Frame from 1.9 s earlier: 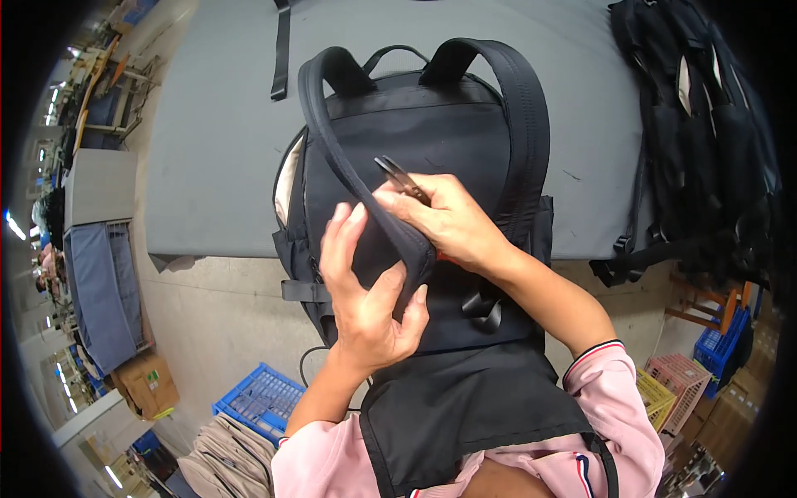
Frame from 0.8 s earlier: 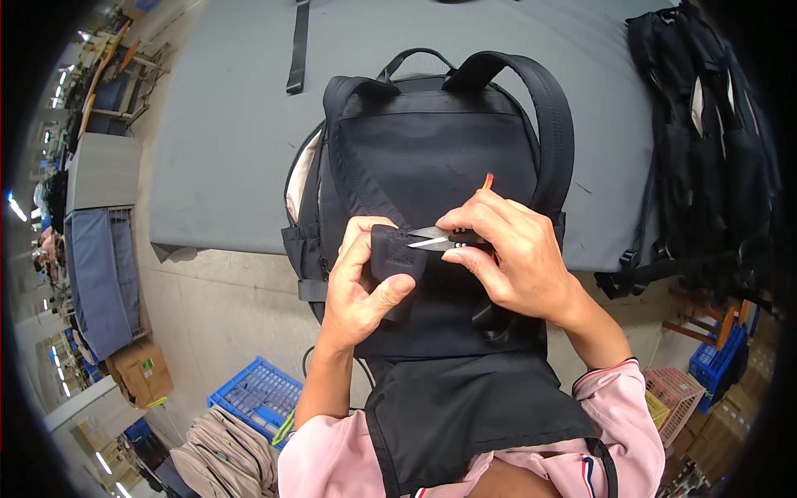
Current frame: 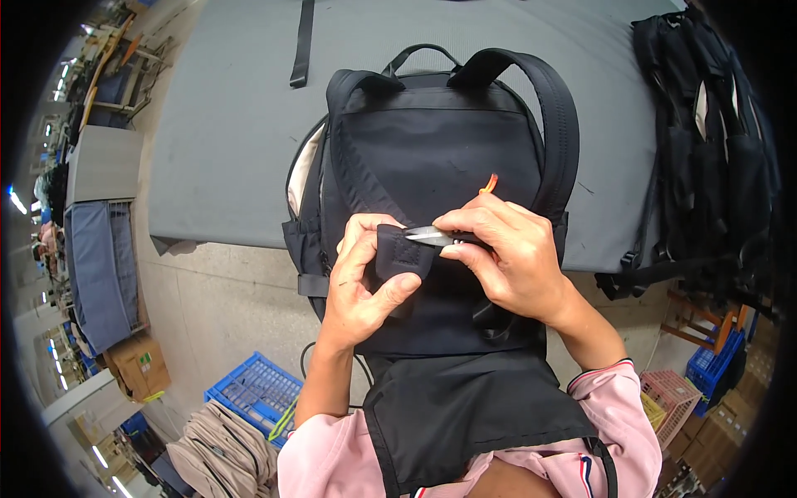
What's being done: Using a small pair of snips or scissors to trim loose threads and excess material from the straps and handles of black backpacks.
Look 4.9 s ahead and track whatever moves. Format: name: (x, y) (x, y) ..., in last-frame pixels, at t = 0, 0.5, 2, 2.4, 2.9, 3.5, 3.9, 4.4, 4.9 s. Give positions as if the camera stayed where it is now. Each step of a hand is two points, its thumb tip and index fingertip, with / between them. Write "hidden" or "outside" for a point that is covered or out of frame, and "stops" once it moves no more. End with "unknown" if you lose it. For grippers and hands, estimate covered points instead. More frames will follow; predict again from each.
black backpack: (426, 203) (423, 205) (398, 233) (407, 228) (408, 228) (401, 229) (412, 223) stops
thread snips with orange cord: (450, 237) (457, 235) (401, 297) (421, 292) (421, 277) (425, 284) (451, 236) (450, 255) (455, 261)
left hand: (422, 281)/(407, 240) (422, 275)/(404, 239) (356, 304)/(344, 277) (376, 302)/(359, 267) (379, 298)/(362, 262) (393, 309)/(386, 254) (414, 270)/(402, 262) (402, 260)/(406, 249) (400, 261)/(406, 252)
right hand: (447, 248)/(452, 223) (453, 244)/(456, 221) (401, 303)/(396, 279) (416, 298)/(414, 276) (418, 285)/(414, 263) (418, 295)/(402, 265) (421, 255)/(426, 254) (441, 264)/(451, 240) (444, 268)/(451, 251)

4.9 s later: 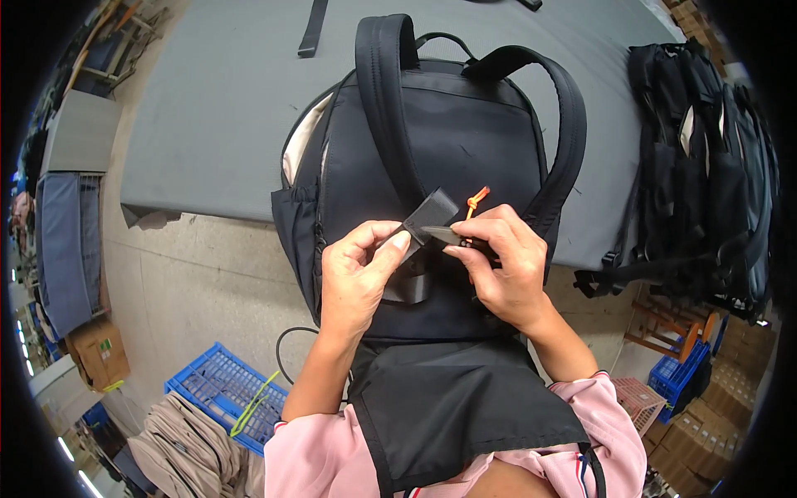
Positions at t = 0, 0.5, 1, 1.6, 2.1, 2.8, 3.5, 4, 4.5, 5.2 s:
black backpack: (421, 194) (409, 204) (439, 200) (472, 119) (495, 116) (507, 118) (504, 124) (496, 124) stops
thread snips with orange cord: (462, 239) (429, 328) (442, 204) (547, 215) (545, 244) (545, 239) (554, 226) (552, 234) (547, 234) (573, 245)
left hand: (405, 236)/(410, 228) (273, 243)/(259, 221) (328, 223)/(344, 206) (428, 192)/(449, 194) (451, 187)/(476, 191) (490, 217)/(521, 204) (519, 219)/(518, 222) (517, 219)/(515, 218) (509, 221)/(517, 219) (492, 225)/(523, 210)
right hand: (449, 246)/(460, 228) (428, 315)/(410, 288) (453, 191)/(438, 183) (532, 197)/(531, 185) (512, 231)/(535, 199) (517, 226)/(536, 211) (548, 225)/(550, 210) (552, 230)/(555, 226) (537, 235)/(543, 224) (565, 254)/(577, 235)

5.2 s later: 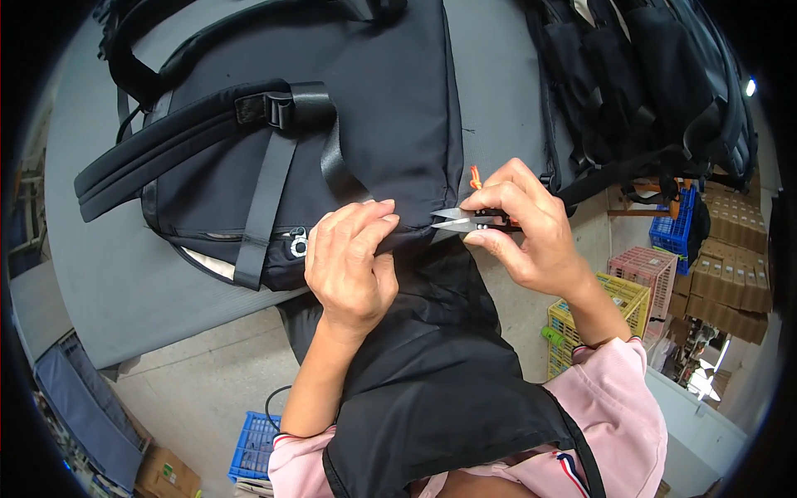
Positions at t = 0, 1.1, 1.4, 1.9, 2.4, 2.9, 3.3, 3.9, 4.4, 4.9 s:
black backpack: (308, 133) (309, 124) (306, 147) (326, 200) (347, 195) (346, 185) (347, 183) (354, 169) (356, 163) (356, 159)
thread snips with orange cord: (476, 220) (454, 223) (490, 197) (486, 131) (492, 136) (479, 108) (529, 107) (511, 137) (501, 131) (496, 128)
left hand: (369, 242)/(386, 217) (368, 242)/(378, 215) (381, 294)/(398, 281) (479, 218)/(482, 199) (428, 104)/(417, 92) (431, 98)/(406, 102) (431, 95)/(418, 95) (428, 104)/(398, 73) stops
right hand: (470, 235)/(476, 206) (461, 229)/(457, 206) (468, 219)/(470, 174) (453, 132)/(466, 104) (456, 161)/(449, 125) (454, 115)/(461, 116) (501, 106)/(495, 113) (512, 152)/(506, 125) (506, 141)/(512, 122) (508, 143)/(505, 114)

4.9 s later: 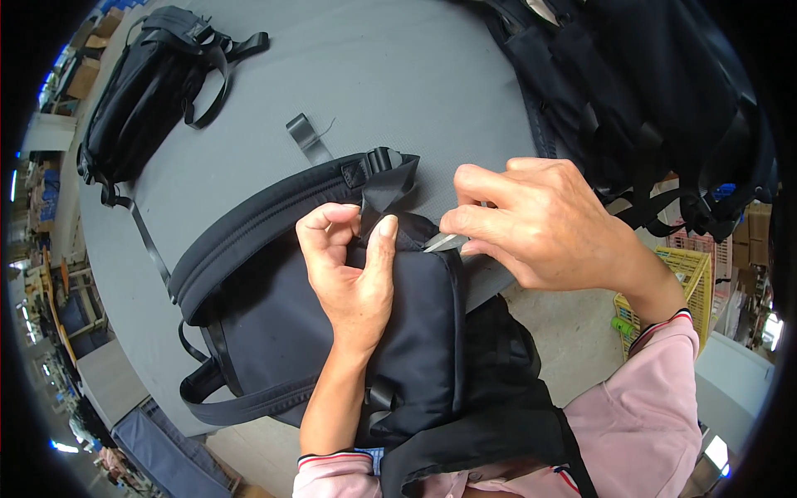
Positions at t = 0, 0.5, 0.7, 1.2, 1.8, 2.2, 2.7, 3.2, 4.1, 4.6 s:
black backpack: (334, 314) (333, 314) (333, 313) (337, 313) (339, 311) (336, 311) (330, 325) (337, 335) (327, 332) (330, 323)
thread snips with orange cord: (458, 239) (463, 232) (478, 224) (462, 233) (467, 228) (472, 201) (455, 244) (467, 269) (415, 241) (423, 199)
left hand: (392, 226)/(352, 210) (390, 227)/(349, 211) (384, 223)/(354, 213) (395, 213)/(396, 204) (384, 189)/(394, 212) (347, 192)/(328, 152) (361, 198)/(332, 150) (380, 292)/(319, 249) (369, 293)/(289, 255) (360, 220)/(356, 207)
right hand: (478, 246)/(463, 223) (472, 249)/(461, 231) (486, 234)/(472, 212) (472, 240)/(471, 225) (472, 238)/(470, 224) (467, 213)/(461, 196) (420, 269)/(427, 247) (440, 275)/(439, 243) (422, 246)/(415, 230) (404, 214)/(410, 212)

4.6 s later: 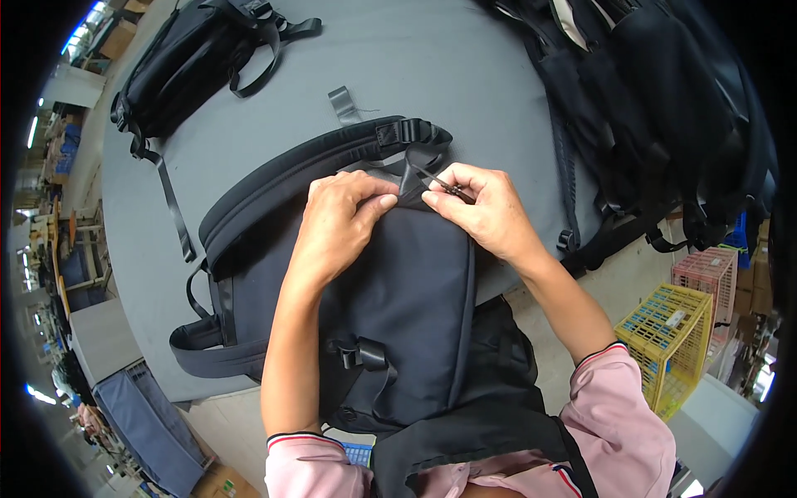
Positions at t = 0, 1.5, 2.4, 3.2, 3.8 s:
black backpack: (342, 293) (275, 305) (271, 282) (278, 268) (280, 265)
thread snips with orange cord: (447, 188) (460, 90) (441, 300) (464, 299) (448, 299)
left hand: (386, 199)/(384, 187) (151, 351)/(138, 334) (423, 346)/(374, 333) (435, 333)/(378, 318) (436, 337)/(381, 315)
right hand: (427, 198)/(433, 199) (427, 137)/(442, 129) (421, 302)/(417, 297) (450, 311)/(457, 286) (438, 305)/(442, 289)

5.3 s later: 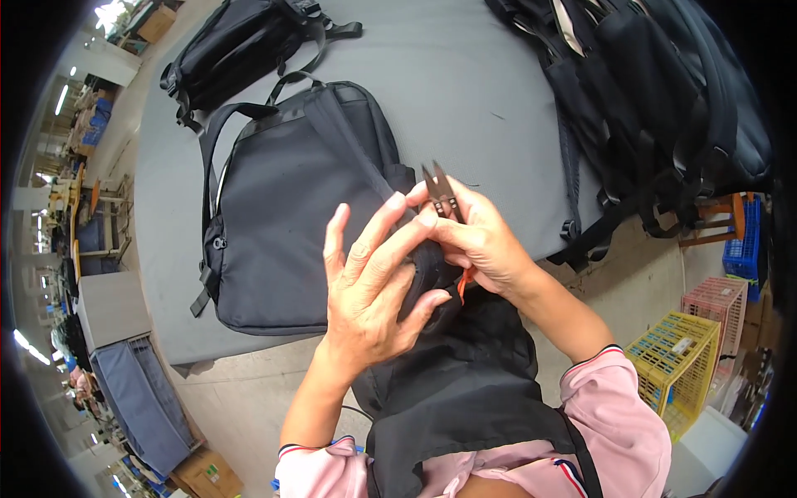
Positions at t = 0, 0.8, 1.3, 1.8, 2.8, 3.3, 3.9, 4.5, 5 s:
black backpack: (309, 214) (314, 211) (313, 214) (316, 217) (324, 211) (325, 212) (320, 214) (316, 216) (313, 219)
thread snips with orange cord: (442, 199) (441, 248) (453, 240) (481, 278) (461, 224) (454, 230) (435, 226) (444, 224) (438, 231)
left hand: (439, 290)/(408, 280) (423, 278)/(409, 241) (410, 272)/(395, 235) (308, 259)/(316, 214) (418, 252)/(420, 215) (418, 239)/(421, 226) (413, 240)/(420, 220) (409, 240)/(425, 227) (407, 256)/(427, 250)
right hand: (416, 218)/(415, 204) (449, 256)/(444, 233) (450, 251)/(448, 229) (461, 274)/(442, 274) (427, 229)/(447, 208) (438, 229)/(443, 201) (439, 233)/(436, 209) (449, 232)/(447, 214) (454, 234)/(444, 218)

